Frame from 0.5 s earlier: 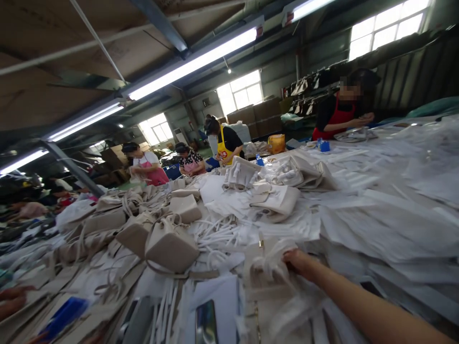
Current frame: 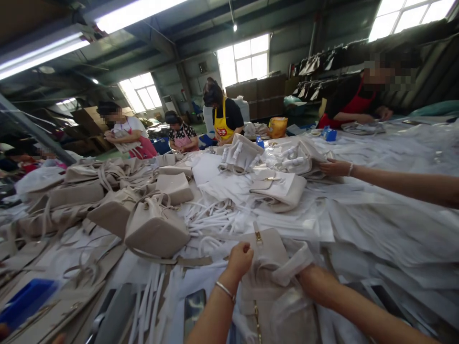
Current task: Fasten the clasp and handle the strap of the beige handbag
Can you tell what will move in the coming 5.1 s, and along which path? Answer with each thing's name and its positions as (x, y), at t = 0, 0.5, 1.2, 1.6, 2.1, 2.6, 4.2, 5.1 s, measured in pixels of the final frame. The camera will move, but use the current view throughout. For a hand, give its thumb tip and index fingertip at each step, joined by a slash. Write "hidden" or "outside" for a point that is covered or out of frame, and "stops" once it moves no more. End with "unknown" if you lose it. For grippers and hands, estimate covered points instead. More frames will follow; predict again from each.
beige handbag with gold clasp: (276, 296) (269, 273) (272, 276) (275, 278) (277, 279) (279, 280) (293, 338) outside
white-wrapped handbag strap: (294, 268) hidden hidden (295, 251) (295, 251) (295, 251) (317, 319) hidden
right hand: (300, 284)/(301, 280) (264, 230)/(264, 236) (259, 233)/(261, 233) (261, 236)/(261, 242) (264, 242)/(266, 248) (263, 247)/(264, 254) (324, 321)/(310, 305) (287, 249)/(268, 243)

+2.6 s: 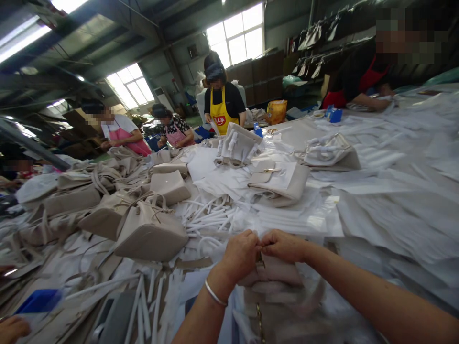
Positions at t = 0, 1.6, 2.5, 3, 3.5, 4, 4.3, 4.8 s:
beige handbag with gold clasp: (280, 301) outside hidden hidden hidden hidden hidden hidden
white-wrapped handbag strap: (307, 304) outside hidden hidden outside hidden hidden hidden
left hand: (256, 246)/(257, 250) outside outside/(313, 328) outside (262, 333)/(267, 337) outside (222, 295)/(225, 279) (222, 275)/(188, 248)
right hand: (262, 253)/(263, 261) (333, 330)/(317, 311) (286, 281)/(260, 276) unknown

